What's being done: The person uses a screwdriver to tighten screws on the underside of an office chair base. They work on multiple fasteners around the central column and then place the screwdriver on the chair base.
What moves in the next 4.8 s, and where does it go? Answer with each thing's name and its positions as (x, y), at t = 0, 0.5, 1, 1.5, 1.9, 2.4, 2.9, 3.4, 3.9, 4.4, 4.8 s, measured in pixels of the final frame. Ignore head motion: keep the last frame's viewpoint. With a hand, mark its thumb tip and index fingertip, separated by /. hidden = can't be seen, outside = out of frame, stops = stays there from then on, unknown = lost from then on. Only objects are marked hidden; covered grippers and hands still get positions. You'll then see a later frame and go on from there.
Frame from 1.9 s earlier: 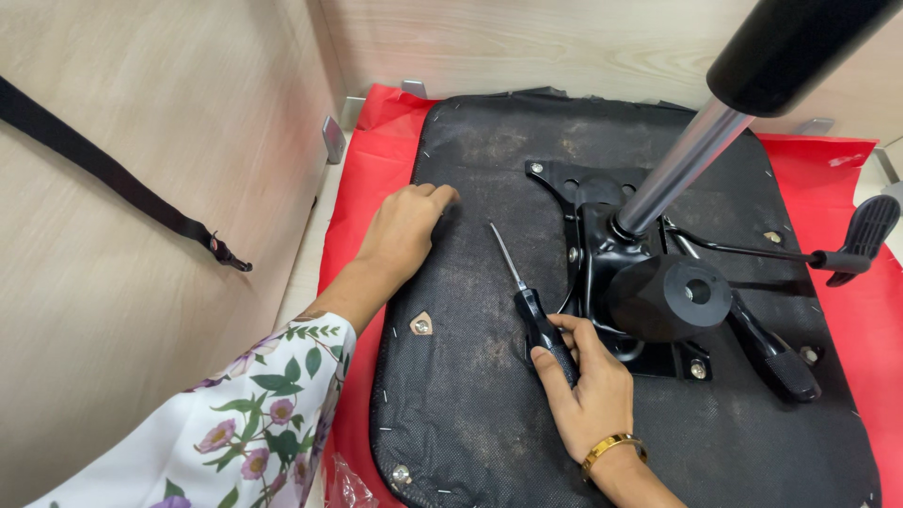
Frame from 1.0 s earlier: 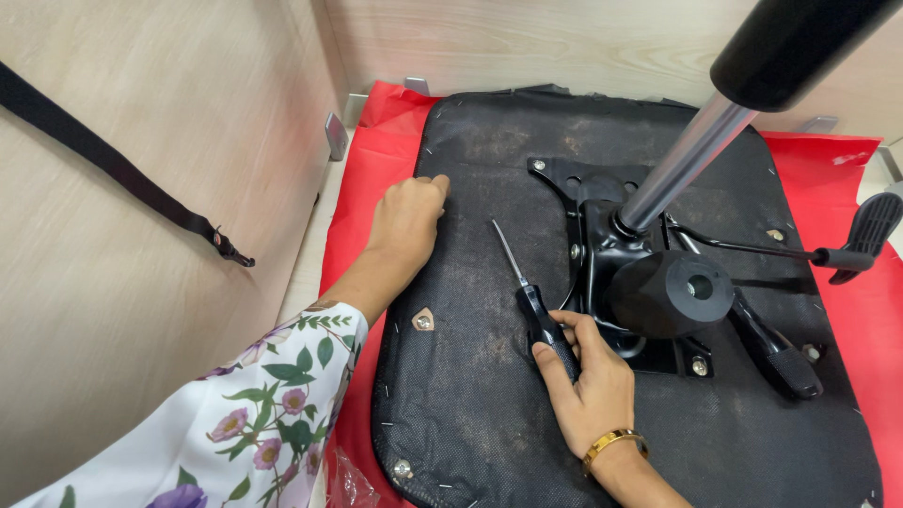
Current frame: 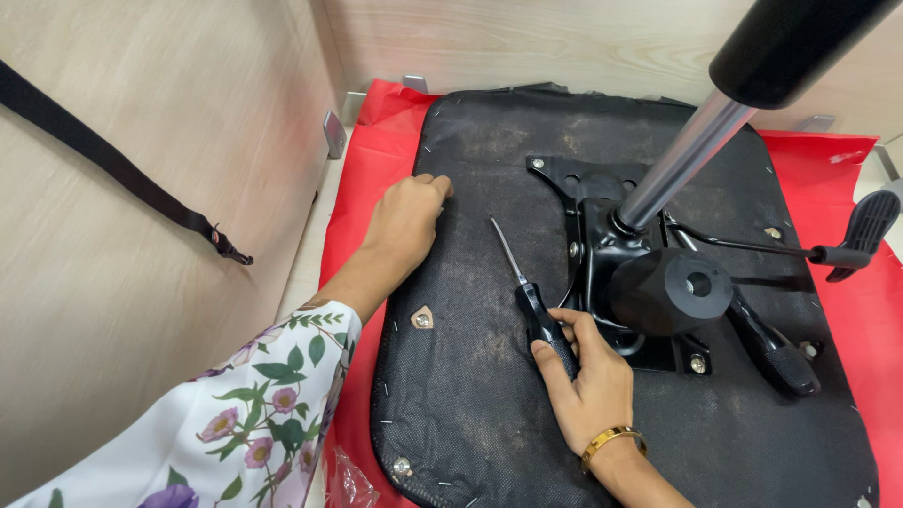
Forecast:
black-handled screwdriver: (533, 303) (532, 303) (532, 304) (511, 312) (504, 315) (504, 314) (504, 316) (504, 317) (504, 314) (518, 310) (543, 320)
left hand: (426, 208)/(443, 195) (432, 210)/(440, 180) (430, 206)/(442, 184) (460, 219)/(465, 204) (447, 209)/(454, 195) (431, 204)/(436, 191) (438, 219)/(438, 202) (432, 208)/(440, 196) (432, 205)/(440, 200) (444, 213)/(449, 208) (445, 223)/(455, 211)
right hand: (539, 343)/(552, 318) (540, 345)/(552, 320) (538, 346)/(551, 321) (516, 362)/(537, 324) (508, 372)/(525, 326) (508, 367)/(523, 323) (509, 368)/(523, 325) (507, 367)/(522, 324) (510, 367)/(522, 325) (542, 347)/(549, 317) (563, 358)/(589, 331)

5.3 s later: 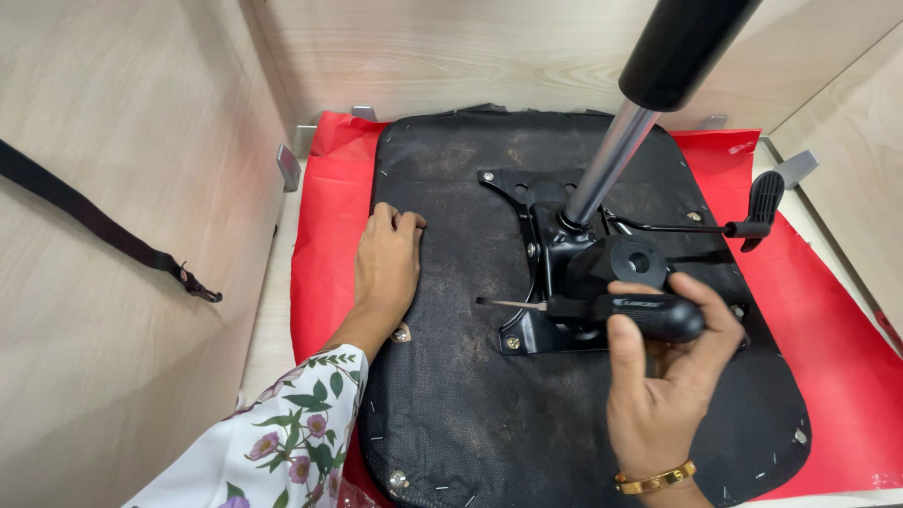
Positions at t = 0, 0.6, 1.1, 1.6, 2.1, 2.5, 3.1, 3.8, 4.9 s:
black-handled screwdriver: (593, 309) (750, 332) (655, 375) (661, 356) stops
small silver screw: hidden hidden hidden hidden hidden hidden (434, 231) hidden (392, 215)
left hand: (419, 229)/(419, 224) (421, 230)/(423, 224) (425, 227)/(428, 223) (426, 227)/(427, 223) (429, 222)/(430, 219) (430, 220)/(428, 218) (439, 235)/(435, 220) (438, 260)/(421, 222) (395, 237)/(372, 215)
right hand: (619, 314)/(683, 277) (877, 315)/(850, 310) (748, 382)/(769, 372) (800, 429)/(800, 423) (797, 408)/(814, 429) (806, 426)/(816, 417) (595, 390)/(605, 378) (433, 281)/(420, 246) (398, 213)/(397, 202)

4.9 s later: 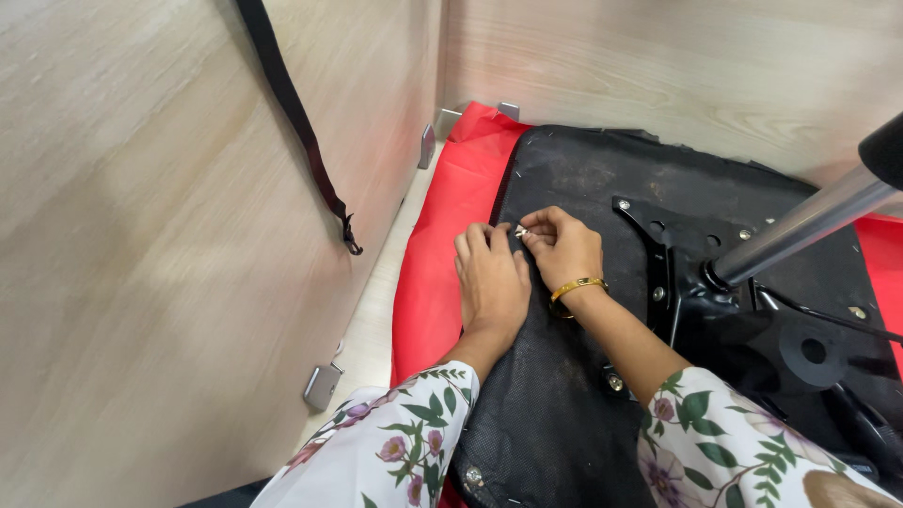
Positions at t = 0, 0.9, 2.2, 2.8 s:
left hand: (521, 255)/(504, 227) (524, 253)/(515, 231) (527, 249)/(520, 221) (527, 254)/(520, 217)

